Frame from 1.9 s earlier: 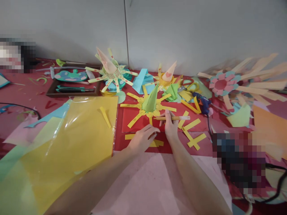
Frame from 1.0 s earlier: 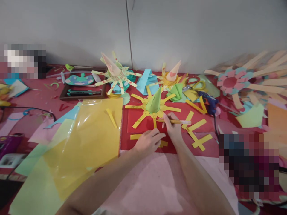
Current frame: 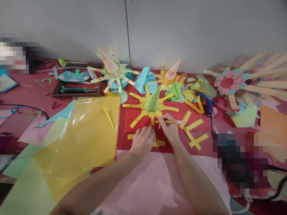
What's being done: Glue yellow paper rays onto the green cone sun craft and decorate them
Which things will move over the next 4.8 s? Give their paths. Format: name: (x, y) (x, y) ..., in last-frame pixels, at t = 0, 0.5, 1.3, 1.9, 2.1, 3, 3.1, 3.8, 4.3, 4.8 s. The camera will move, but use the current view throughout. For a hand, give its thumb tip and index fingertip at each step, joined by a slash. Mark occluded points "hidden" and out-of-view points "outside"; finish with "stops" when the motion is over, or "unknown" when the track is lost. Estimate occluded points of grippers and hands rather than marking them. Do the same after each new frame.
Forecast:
left hand: (153, 132)/(154, 129) (153, 132)/(154, 130) (162, 140)/(156, 144) (164, 143)/(156, 147) (164, 143)/(155, 146) (162, 141)/(155, 145) stops
right hand: (159, 116)/(163, 123) (160, 115)/(163, 123) (163, 112)/(166, 120) (166, 114)/(168, 123) (164, 116)/(166, 124) (161, 118)/(165, 126) stops

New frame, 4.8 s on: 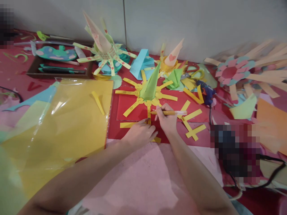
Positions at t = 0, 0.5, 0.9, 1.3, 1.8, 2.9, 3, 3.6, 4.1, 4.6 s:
orange marker pen: (169, 112) (169, 112) (169, 112) (172, 113) (175, 108) (176, 107) (176, 108) (173, 112) stops
loose yellow paper strip: (156, 140) (156, 140) (156, 140) (156, 140) (154, 134) stops
left hand: (156, 130)/(149, 135) (156, 130)/(149, 134) (157, 129)/(149, 134) (156, 129)/(149, 135) (147, 117)/(148, 114) (148, 117)/(145, 109) (148, 117)/(146, 108) (147, 115)/(143, 103) (145, 113)/(141, 101) (142, 109)/(137, 97)
right hand: (156, 105)/(160, 115) (158, 107)/(162, 115) (157, 106)/(161, 115) (161, 104)/(163, 113) (171, 101)/(172, 97) (174, 101)/(172, 99) (174, 100)/(171, 99) (171, 104)/(167, 103) (173, 107)/(166, 108) (172, 107)/(165, 106)

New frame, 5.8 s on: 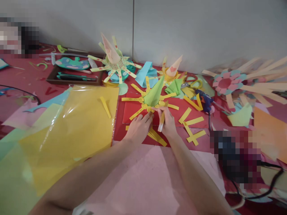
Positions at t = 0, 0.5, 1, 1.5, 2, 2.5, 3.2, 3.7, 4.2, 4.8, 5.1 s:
orange marker pen: (162, 118) (157, 119) (156, 118) (175, 120) (177, 113) (173, 111) (169, 112) (168, 112) (169, 113) (174, 115) (161, 114)
left hand: (150, 121)/(152, 116) (147, 126)/(151, 117) (145, 128)/(151, 121) (148, 127)/(152, 120) (151, 127)/(151, 119) (151, 125)/(151, 119) (151, 126)/(151, 119) (151, 125)/(151, 119) (151, 125)/(151, 119) (154, 123)/(154, 123) (154, 124)/(153, 125)
right hand: (159, 112)/(157, 112) (155, 113)/(150, 111) (154, 114)/(149, 111) (166, 109)/(164, 101) (166, 103)/(161, 110) (163, 103)/(164, 110) (157, 105)/(160, 111) (158, 106)/(161, 113) (159, 105)/(163, 112) (172, 105)/(169, 103) (159, 108)/(156, 107)

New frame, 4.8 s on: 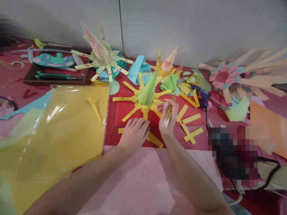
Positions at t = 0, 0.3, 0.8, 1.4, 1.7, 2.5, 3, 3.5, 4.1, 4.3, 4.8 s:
orange marker pen: (169, 115) (156, 115) (155, 114) (155, 114) (165, 113) (164, 112) (167, 112) (176, 117) (166, 116) stops
right hand: (166, 104)/(163, 102) (153, 108)/(150, 106) (152, 107)/(149, 105) (152, 107)/(149, 105) (160, 105)/(156, 102) (152, 105)/(156, 112) (156, 104)/(159, 112) (170, 105)/(161, 113) (153, 108)/(157, 116) stops

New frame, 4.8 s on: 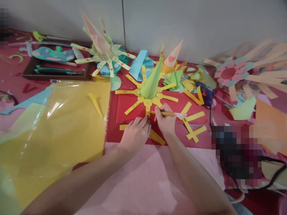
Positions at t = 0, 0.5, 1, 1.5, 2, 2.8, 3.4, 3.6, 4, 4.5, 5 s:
left hand: (147, 125)/(149, 123) (149, 125)/(149, 124) (149, 125)/(149, 125) (148, 125)/(148, 125) (149, 125)/(148, 125) (145, 119)/(146, 112) (144, 117)/(145, 107) (145, 117)/(145, 107) (143, 115)/(145, 106) (145, 116)/(145, 104) (145, 117)/(145, 107)
right hand: (156, 106)/(160, 115) (157, 106)/(161, 115) (153, 107)/(158, 115) (153, 107)/(157, 114) (154, 107)/(159, 115) (167, 103)/(167, 102) (160, 109)/(161, 104) (161, 108)/(162, 104) (162, 109)/(163, 104) (157, 112)/(156, 107) (161, 112)/(160, 105)

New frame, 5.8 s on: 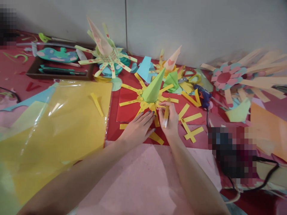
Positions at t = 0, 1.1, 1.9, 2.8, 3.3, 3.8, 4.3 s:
orange marker pen: (166, 116) (171, 109) (173, 105) (171, 107) (171, 107) (170, 107) (173, 108)
left hand: (154, 128)/(154, 117) (154, 128)/(153, 120) (154, 129)/(154, 119) (153, 129)/(153, 120) (154, 129)/(153, 120) (154, 128)/(154, 120) (154, 127)/(154, 124)
right hand: (161, 108)/(161, 106) (163, 101)/(167, 108) (166, 100)/(166, 105) (160, 100)/(164, 107) (158, 100)/(163, 107) (159, 101)/(164, 108) (161, 102)/(166, 111)

